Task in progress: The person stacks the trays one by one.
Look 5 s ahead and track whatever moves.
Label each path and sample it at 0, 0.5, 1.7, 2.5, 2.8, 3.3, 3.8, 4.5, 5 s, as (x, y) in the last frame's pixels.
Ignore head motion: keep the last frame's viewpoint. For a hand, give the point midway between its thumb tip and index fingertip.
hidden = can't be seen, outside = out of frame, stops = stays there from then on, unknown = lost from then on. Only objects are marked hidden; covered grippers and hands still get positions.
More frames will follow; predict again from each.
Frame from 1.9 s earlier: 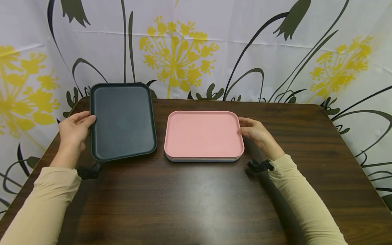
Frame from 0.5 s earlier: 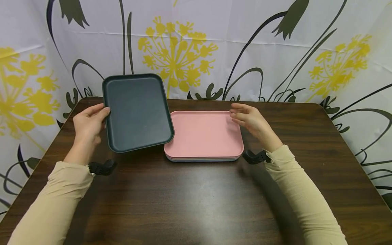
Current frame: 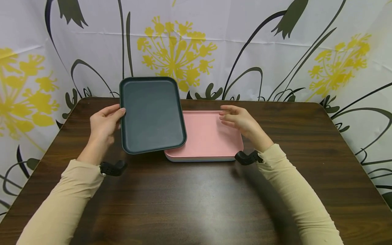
dark green tray: (153, 115) (165, 118) (182, 125) (187, 125) (189, 124) (193, 120) (198, 114) (200, 112) (201, 111)
left hand: (118, 108) (131, 109) (148, 114) (153, 116) (156, 116) (158, 121) (160, 124) stops
right hand: (214, 113) (205, 117) (201, 122) (206, 120) (208, 118) (212, 116) (216, 113) stops

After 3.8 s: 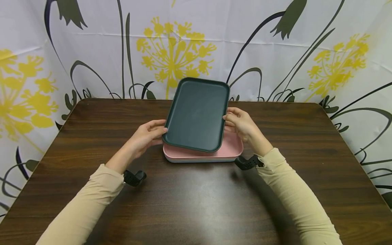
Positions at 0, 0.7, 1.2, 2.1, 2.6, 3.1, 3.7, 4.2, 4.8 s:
dark green tray: (197, 114) (199, 113) (200, 111) (197, 112) (197, 115) (199, 121) (200, 123) (199, 122) (202, 116)
right hand: (216, 114) (217, 115) (218, 115) (215, 116) (224, 110) (229, 108) (231, 108) stops

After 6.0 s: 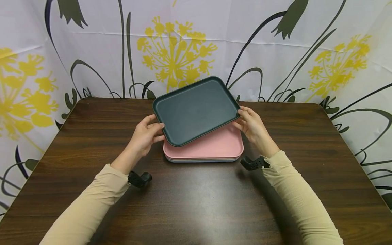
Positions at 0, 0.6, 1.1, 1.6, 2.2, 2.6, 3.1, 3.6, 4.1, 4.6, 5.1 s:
dark green tray: (197, 111) (198, 116) (201, 122) (203, 124) (205, 125) (204, 127) (204, 130) stops
left hand: (154, 119) (153, 119) (155, 120) (157, 120) (159, 121) (160, 122) stops
right hand: (229, 109) (228, 109) (229, 110) (231, 113) (233, 116) (232, 119) (232, 122) (232, 122) stops

